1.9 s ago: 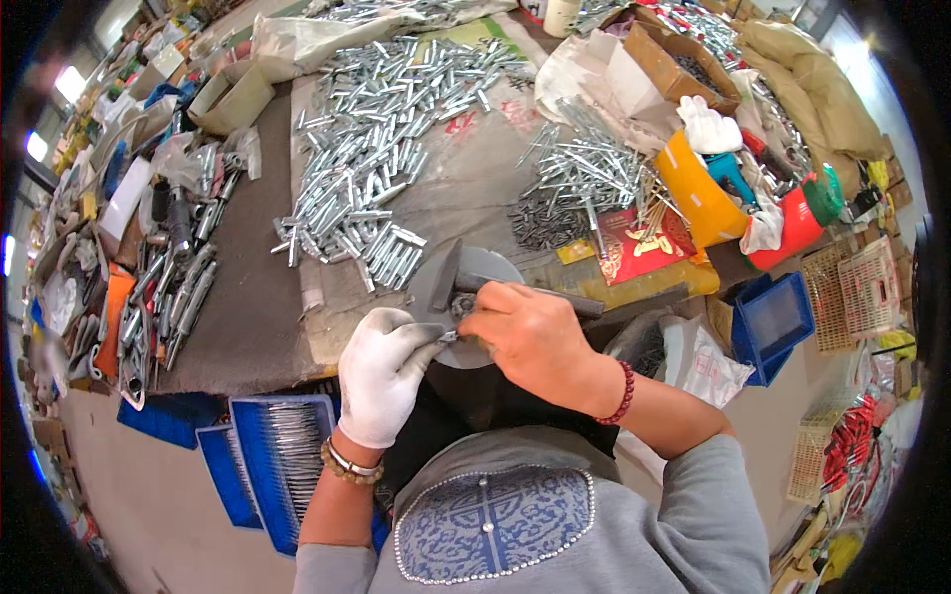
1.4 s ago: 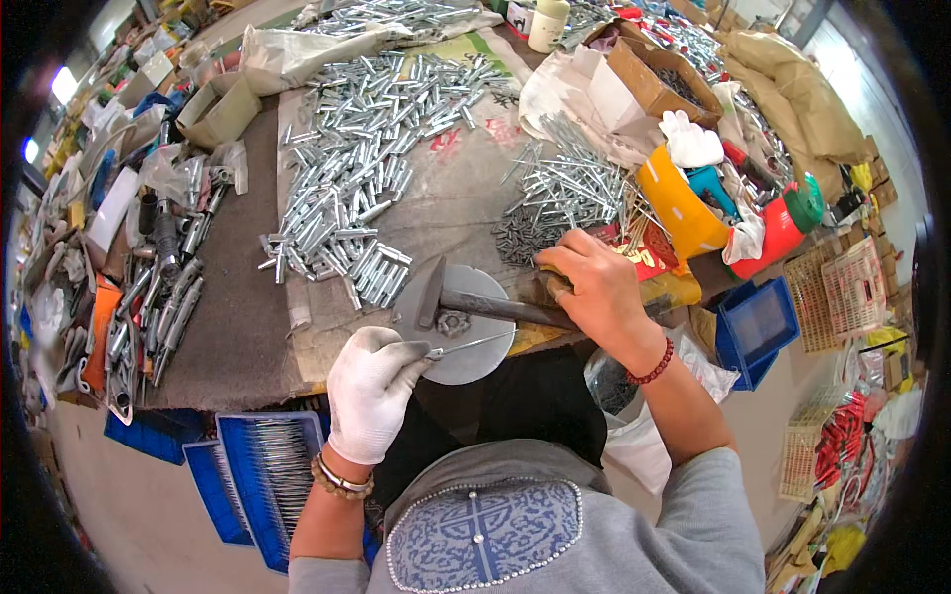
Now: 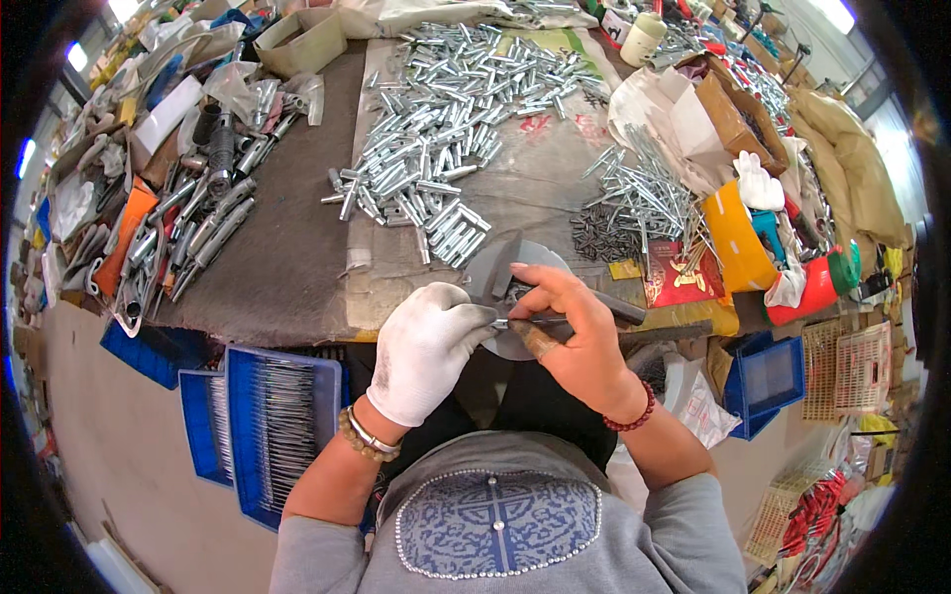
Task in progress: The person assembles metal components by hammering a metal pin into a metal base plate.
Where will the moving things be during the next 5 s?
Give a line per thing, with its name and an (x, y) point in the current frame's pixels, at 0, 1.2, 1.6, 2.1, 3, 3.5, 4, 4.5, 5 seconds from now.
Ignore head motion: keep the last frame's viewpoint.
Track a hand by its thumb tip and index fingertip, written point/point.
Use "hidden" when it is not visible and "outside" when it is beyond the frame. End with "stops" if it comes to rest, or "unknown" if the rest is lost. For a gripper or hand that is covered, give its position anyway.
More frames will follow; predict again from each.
hammer with dark handle: (529, 290) (529, 290) (529, 290) (529, 290) (529, 290) (529, 290) (543, 280) (562, 312) (548, 322)
right hand: (527, 336)/(516, 272) (519, 330)/(486, 277) (505, 333)/(454, 287) (575, 303)/(558, 264) (517, 338)/(514, 322) (520, 336)/(516, 317) (564, 309)/(554, 267) (595, 350)/(576, 310) (586, 355)/(562, 320)

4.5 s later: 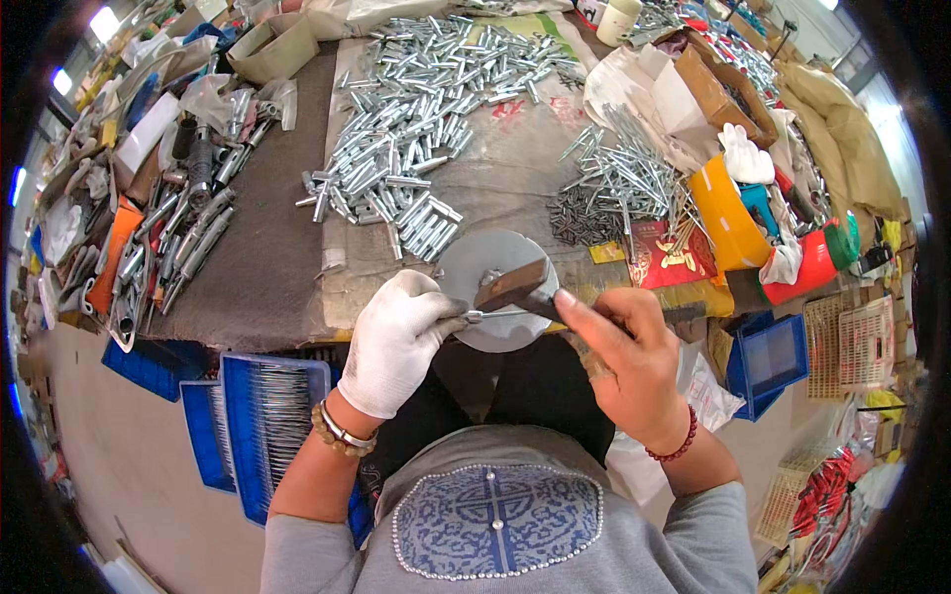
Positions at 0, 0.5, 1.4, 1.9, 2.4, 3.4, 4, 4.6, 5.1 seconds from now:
hammer with dark handle: (544, 301) (529, 312) (542, 280) (530, 284) (530, 275) stops
short silver metal sleeve: (471, 316) (471, 315) (470, 320) (469, 323) (468, 326) (424, 334) (275, 498) hidden hidden
thin silver metal rod: (505, 313) (503, 317) (517, 317) (509, 330) (501, 343) (453, 385) (301, 504) hidden hidden
left hand: (457, 326)/(458, 309) (455, 327)/(456, 310) (454, 327)/(457, 311) (453, 326)/(451, 313) (456, 332)/(455, 315) (429, 369)/(402, 326) (278, 495)/(266, 492) (271, 494)/(270, 492) (224, 498)/(227, 498)
right hand: (579, 339)/(554, 298) (570, 345)/(540, 309) (579, 319)/(561, 267) (567, 324)/(538, 280) (527, 367)/(530, 346) (485, 413)/(464, 386) (453, 406)/(434, 393) (462, 403)/(444, 391) (463, 391)/(445, 383)

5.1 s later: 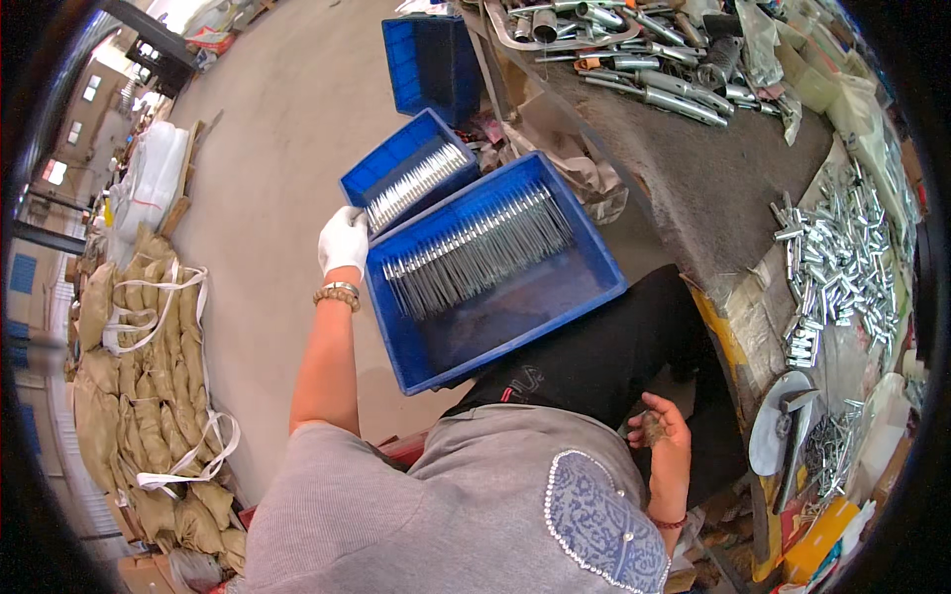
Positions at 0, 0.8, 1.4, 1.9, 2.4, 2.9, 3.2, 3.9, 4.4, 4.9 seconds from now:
short silver metal sleeve: hidden hidden (764, 286) (751, 401) (755, 409) (751, 411) (750, 412) (746, 408) (748, 409) (751, 417)
thin silver metal rod: hidden hidden hidden (800, 485) (765, 443) (757, 436) (756, 433) (753, 437) (755, 439) (765, 443)
left hand: (366, 215)/(364, 217) (769, 328)/(788, 287) (750, 282)/(771, 252) (741, 394)/(763, 382) (744, 404)/(755, 396) (741, 407)/(753, 400) (741, 407)/(754, 400) (737, 399)/(749, 396) (739, 406)/(751, 400) (743, 410)/(755, 404)
right hand: (646, 417)/(643, 396) (647, 435)/(653, 412) (789, 492)/(811, 485) (787, 498)/(814, 486) (753, 469)/(770, 457) (748, 469)/(764, 457) (752, 465)/(763, 454) (779, 487)/(795, 481) (798, 476)/(809, 471) (766, 456)/(784, 450)

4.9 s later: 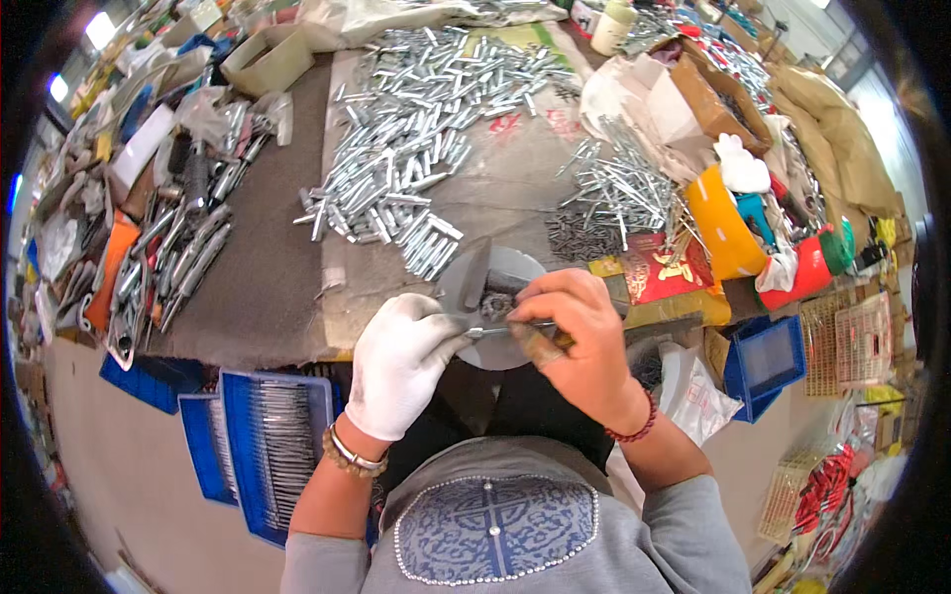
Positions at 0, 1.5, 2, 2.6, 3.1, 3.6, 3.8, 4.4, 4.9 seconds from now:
hammer with dark handle: (511, 284) (518, 286) (542, 304) (532, 303) stops
short silver metal sleeve: (474, 333) (474, 330) (469, 327) (470, 326) (463, 339) (456, 343) (440, 349) (276, 494) hidden
thin silver metal rod: (510, 327) (509, 330) (516, 325) (514, 324) (497, 358) (477, 392) (467, 399) hidden hidden
left hand: (461, 341)/(459, 327) (462, 342)/(462, 326) (459, 339)/(458, 324) (455, 339)/(457, 323) (455, 346)/(454, 322) (454, 376)/(428, 329) (452, 381)/(416, 336) (285, 492)/(270, 490) (276, 503)/(269, 503)
right hand: (526, 329)/(525, 310) (537, 314)/(519, 278) (577, 335)/(559, 287) (564, 340)/(533, 296) (530, 384)/(531, 364) (485, 425)/(473, 406) (486, 429)/(467, 402) (462, 398)/(450, 385) (467, 400)/(455, 391)

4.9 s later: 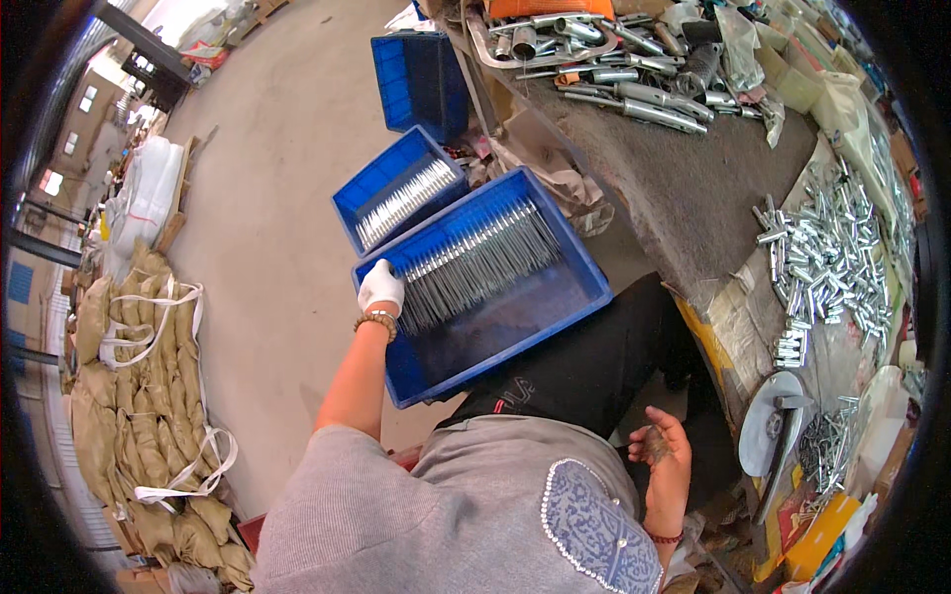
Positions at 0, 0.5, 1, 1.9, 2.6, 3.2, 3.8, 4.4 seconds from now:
short silver metal sleeve: hidden hidden hidden (745, 367) (745, 398) (739, 410) stops
left hand: (396, 276)/(388, 267) (475, 187)/(473, 182) (762, 295)/(777, 291) (742, 364)/(744, 356) (734, 394)/(745, 386) (729, 403)/(744, 395) (726, 406)/(740, 397) (724, 408)/(732, 400)
right hand: (651, 427)/(648, 411) (637, 426)/(634, 406) (645, 448)/(650, 425) (802, 473)/(804, 466) (749, 461)/(759, 450) (748, 454)/(752, 448) (786, 475)/(798, 467) (778, 457)/(789, 454)

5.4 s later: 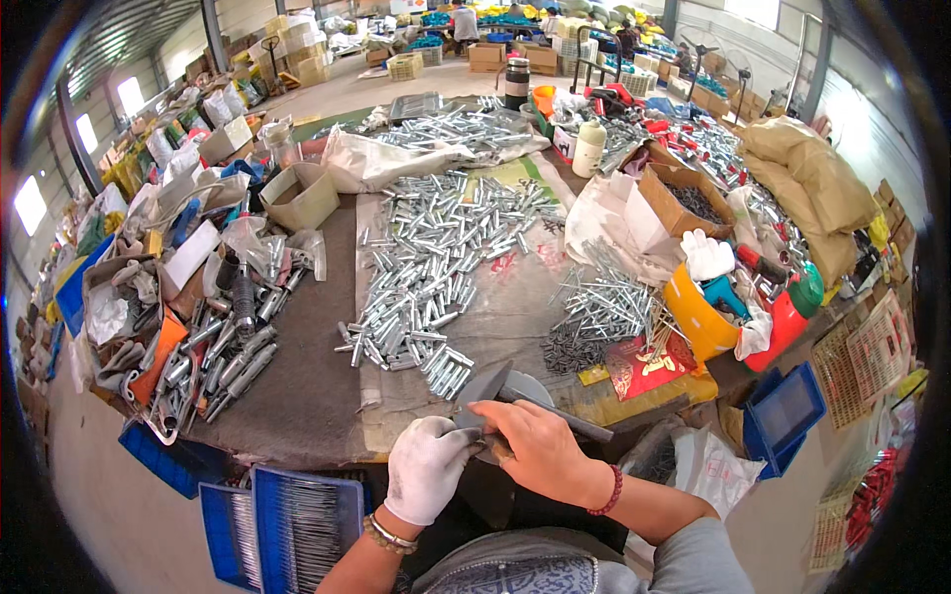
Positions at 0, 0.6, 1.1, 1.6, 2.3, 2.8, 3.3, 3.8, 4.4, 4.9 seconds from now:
hammer with dark handle: (535, 402) (535, 402) (523, 399) (542, 414) (515, 429) (533, 403) stops
short silver metal sleeve: hidden hidden (483, 435) (486, 431) (479, 433) (484, 440) (481, 443) (460, 450) outside hidden
thin silver metal rod: hidden hidden (518, 430) (524, 427) (534, 416) (510, 444) (502, 480) (487, 490) outside hidden
left hand: (470, 452)/(466, 439) (469, 450)/(468, 439) (475, 444)/(473, 433) (476, 442)/(474, 431) (475, 444)/(473, 433) (472, 447)/(470, 431) (468, 468)/(449, 432) (471, 476)/(444, 440) (297, 593)/(284, 592) outside
right hand: (496, 443)/(474, 404) (490, 453)/(468, 422) (556, 424)/(536, 390) (572, 434)/(551, 398) (558, 453)/(521, 425) (546, 453)/(535, 436) (513, 509)/(507, 486) (500, 511)/(487, 489) (478, 506)/(462, 488) (486, 502)/(470, 488)

